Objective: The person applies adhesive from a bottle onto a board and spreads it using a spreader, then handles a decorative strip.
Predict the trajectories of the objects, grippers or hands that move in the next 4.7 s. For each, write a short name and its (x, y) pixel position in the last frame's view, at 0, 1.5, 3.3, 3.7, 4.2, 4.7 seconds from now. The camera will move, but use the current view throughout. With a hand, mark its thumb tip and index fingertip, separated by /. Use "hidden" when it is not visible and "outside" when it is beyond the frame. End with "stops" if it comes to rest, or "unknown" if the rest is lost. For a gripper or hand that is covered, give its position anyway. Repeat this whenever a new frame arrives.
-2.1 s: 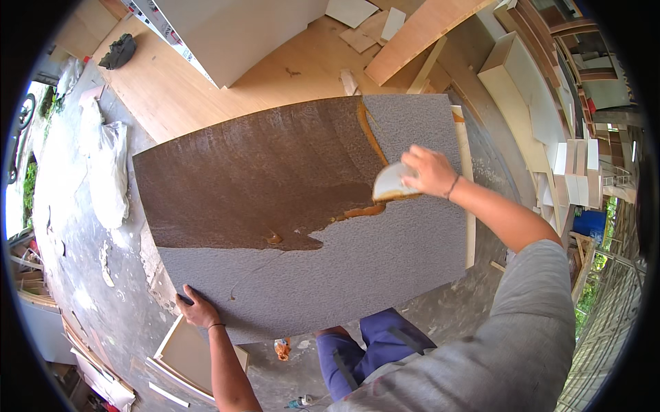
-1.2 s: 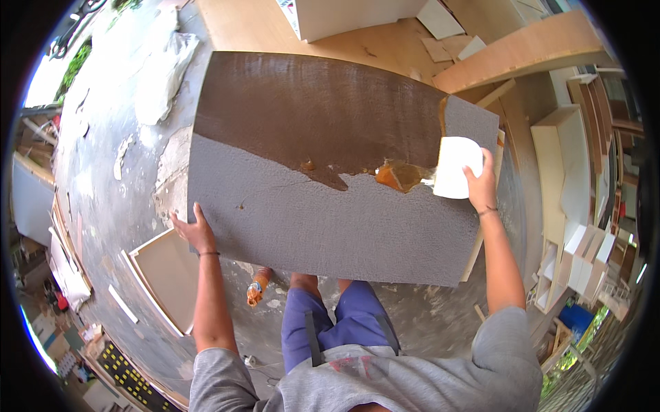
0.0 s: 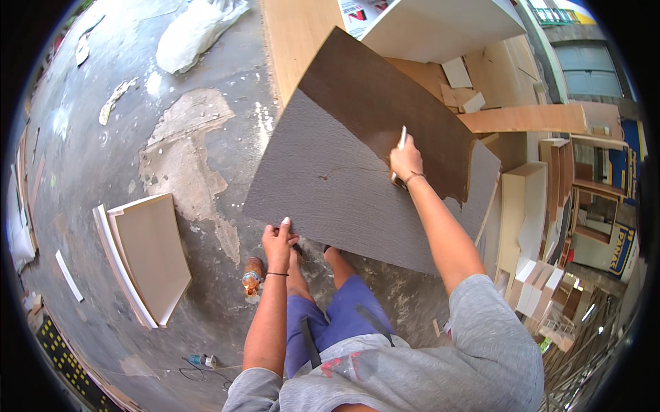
white plastic glue spreader: (400, 152) (330, 139) (286, 249) (391, 184) (320, 215) (436, 187)
large gray-brown laminate sheet: (373, 160) (369, 163) (368, 160) (369, 163) (374, 166) (382, 170)
left hand: (287, 219)/(282, 229) (324, 228)/(322, 236) (358, 244)/(353, 247) (372, 247)/(370, 254) (375, 251)/(370, 251) (376, 250)/(375, 256)
right hand: (396, 150)/(406, 134) (339, 159)/(328, 128) (317, 257)/(293, 242) (409, 208)/(400, 184) (331, 232)/(317, 216) (438, 204)/(432, 185)

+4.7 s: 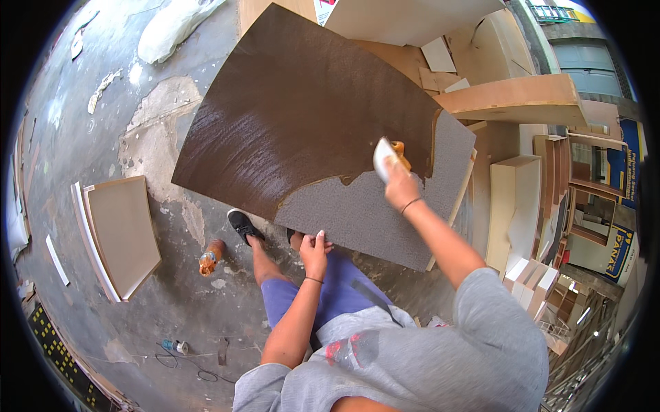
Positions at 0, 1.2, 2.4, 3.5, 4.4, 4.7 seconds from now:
white plastic glue spreader: (386, 160) (420, 162) (427, 154) (400, 197) (421, 203) (468, 187)
large gray-brown laminate sheet: (325, 144) (331, 149) (340, 154) (342, 165) (357, 161) (366, 163)
left hand: (320, 231)/(320, 239) (367, 242)/(362, 246) (389, 252)/(382, 258) (404, 257)/(394, 259) (404, 255)/(394, 257) (411, 256)/(400, 257)
right hand: (388, 179)/(381, 157) (421, 172)/(414, 149) (435, 176)/(425, 154) (409, 213)/(397, 196) (436, 212)/(429, 200) (468, 197)/(478, 176)

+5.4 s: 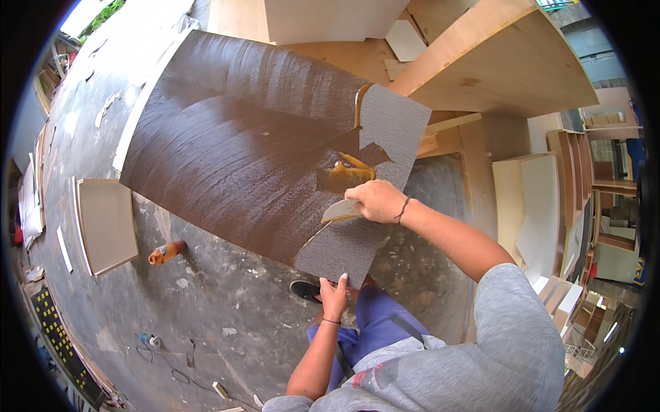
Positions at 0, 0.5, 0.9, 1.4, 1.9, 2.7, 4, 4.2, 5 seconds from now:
white plastic glue spreader: (342, 210) (331, 169) (370, 87) (354, 141) (395, 108) (391, 148) (377, 173) (403, 160) (324, 181)
large gray-brown laminate sheet: (273, 149) (276, 145) (278, 147) (282, 147) (284, 149) (278, 152) (277, 147) (269, 153) (279, 166)
right hand: (362, 203)/(357, 199) (345, 171)/(345, 150) (379, 91)/(391, 71) (370, 139)/(378, 121) (402, 113)/(416, 100) (393, 154)/(410, 139) (388, 171)/(399, 160) (410, 161)/(421, 137) (344, 182)/(328, 186)

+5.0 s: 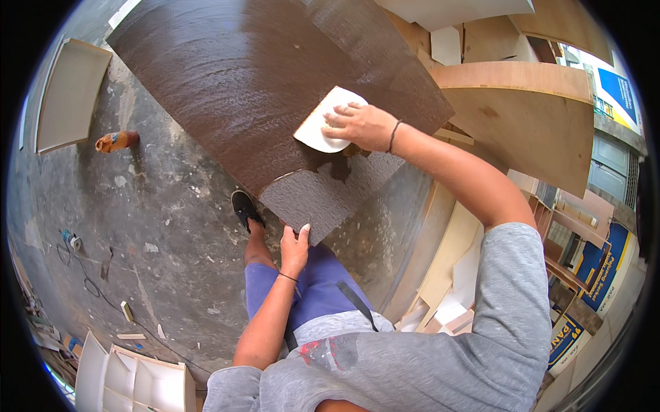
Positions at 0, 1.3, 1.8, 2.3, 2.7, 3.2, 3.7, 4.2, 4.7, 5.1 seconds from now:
white plastic glue spreader: (328, 121) (388, 200) (317, 164) (318, 179) (287, 187) (311, 175) (307, 235) (331, 114) (398, 59) (299, 80)
large gray-brown laminate sheet: (289, 84) (290, 79) (280, 78) (277, 79) stops
left hand: (306, 225)/(300, 224) (308, 225)/(304, 226) (310, 229)/(306, 234) (314, 226)/(309, 234) (318, 240)/(312, 243) (259, 260)/(255, 264) (248, 262)/(246, 265) (314, 262)/(286, 236) (327, 255)/(286, 228) (325, 254)/(285, 227)
right hand: (347, 131)/(330, 127) (402, 209)/(384, 204) (333, 179)/(311, 169) (348, 197)/(321, 180) (299, 209)/(280, 186) (329, 193)/(304, 174) (336, 254)/(311, 229) (345, 134)/(339, 110) (394, 54)/(395, 53) (323, 92)/(300, 91)

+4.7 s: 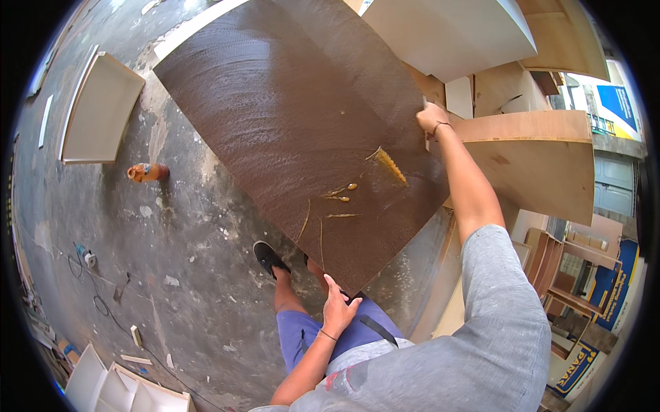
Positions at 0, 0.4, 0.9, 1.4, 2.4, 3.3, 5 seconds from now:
white plastic glue spreader: (426, 122) (344, 142) (321, 176) (383, 201) (346, 209) (371, 256) (134, 83)
left hand: (360, 301)/(323, 276) (357, 300)/(322, 275) (359, 300)/(323, 272) (320, 314)/(290, 293) (295, 322)/(274, 307) (308, 319)/(288, 307) (166, 184)/(146, 200)
right hand: (423, 118)/(423, 116) (365, 156)/(344, 153) (334, 198)/(332, 186) (394, 226)/(384, 199) (364, 239)/(354, 213) (384, 271)/(364, 264) (132, 97)/(138, 80)

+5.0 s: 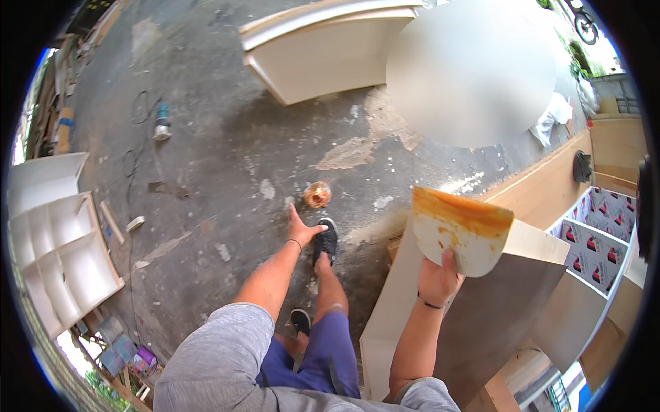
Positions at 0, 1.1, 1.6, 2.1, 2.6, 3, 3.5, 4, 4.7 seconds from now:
white plastic glue spreader: (460, 231) (108, 169) hidden hidden hidden hidden hidden hidden hidden
plastic bottle of amber adhesive: (317, 195) (171, 318) (95, 311) (63, 270) (51, 250) (41, 260) (39, 254) (37, 255) hidden
left hand: (324, 226)/(288, 203) (177, 324)/(165, 309) (95, 313)/(92, 310) (61, 276)/(63, 279) (48, 249)/(53, 258) (38, 265)/(46, 274) (35, 265)/(43, 273) (33, 263)/(41, 272) unknown
right hand: (447, 255)/(462, 229) (105, 216)/(123, 146) unknown

